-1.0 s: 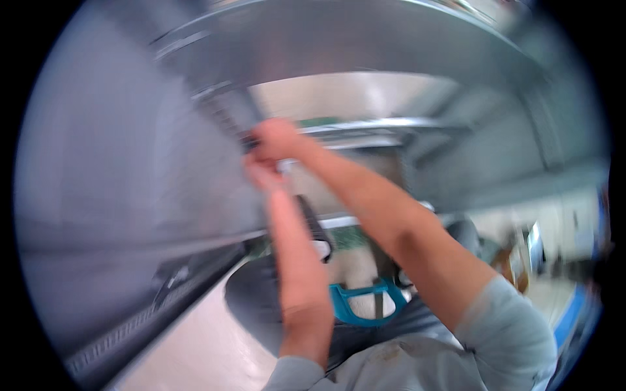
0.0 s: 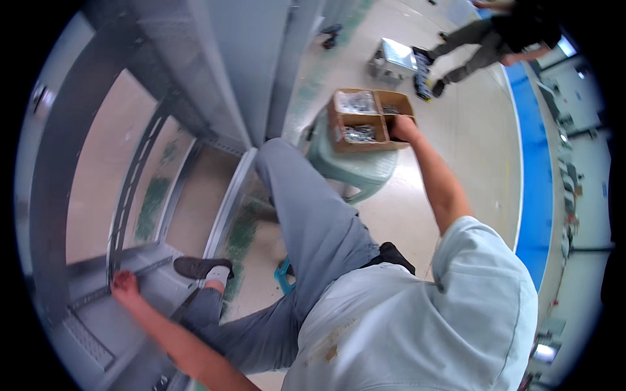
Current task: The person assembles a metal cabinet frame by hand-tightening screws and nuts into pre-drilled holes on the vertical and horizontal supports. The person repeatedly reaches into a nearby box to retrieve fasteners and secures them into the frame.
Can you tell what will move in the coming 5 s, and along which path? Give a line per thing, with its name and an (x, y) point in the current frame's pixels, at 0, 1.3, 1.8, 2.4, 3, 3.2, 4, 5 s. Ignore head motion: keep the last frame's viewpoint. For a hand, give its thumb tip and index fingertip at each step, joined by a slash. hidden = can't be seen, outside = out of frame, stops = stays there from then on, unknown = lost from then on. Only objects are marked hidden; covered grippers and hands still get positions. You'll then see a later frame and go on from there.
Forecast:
small silver bolt: hidden (205, 214) (139, 268) (116, 284) stops
left hand: (109, 282)/(113, 274) (186, 233)/(204, 230) (135, 274)/(141, 266) (121, 287)/(124, 283) (119, 288)/(123, 281) (118, 288)/(123, 280) (120, 285)/(121, 283) (121, 286)/(124, 276)
right hand: (388, 130)/(392, 128) (219, 207)/(211, 201) (134, 268)/(127, 266) (115, 291)/(117, 278) stops

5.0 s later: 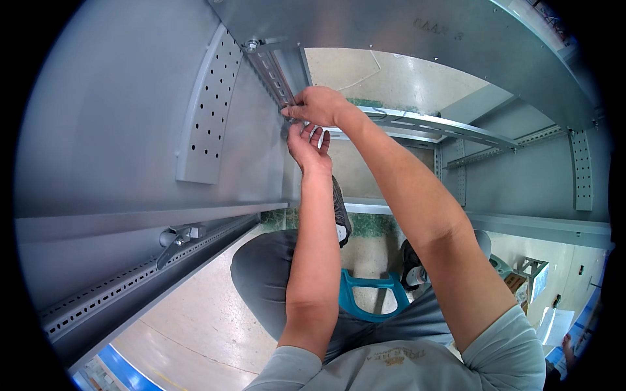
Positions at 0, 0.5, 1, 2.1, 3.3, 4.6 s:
left hand: (291, 121)/(302, 120) (286, 117)/(301, 117) (288, 118)/(303, 117) (264, 99)/(278, 96) (346, 191)/(341, 176) (513, 70)/(504, 37)
right hand: (284, 113)/(298, 113) (281, 112)/(298, 114) (282, 110)/(301, 114) (279, 110)/(293, 92) (466, 271)/(466, 264) (291, 358)/(294, 350)

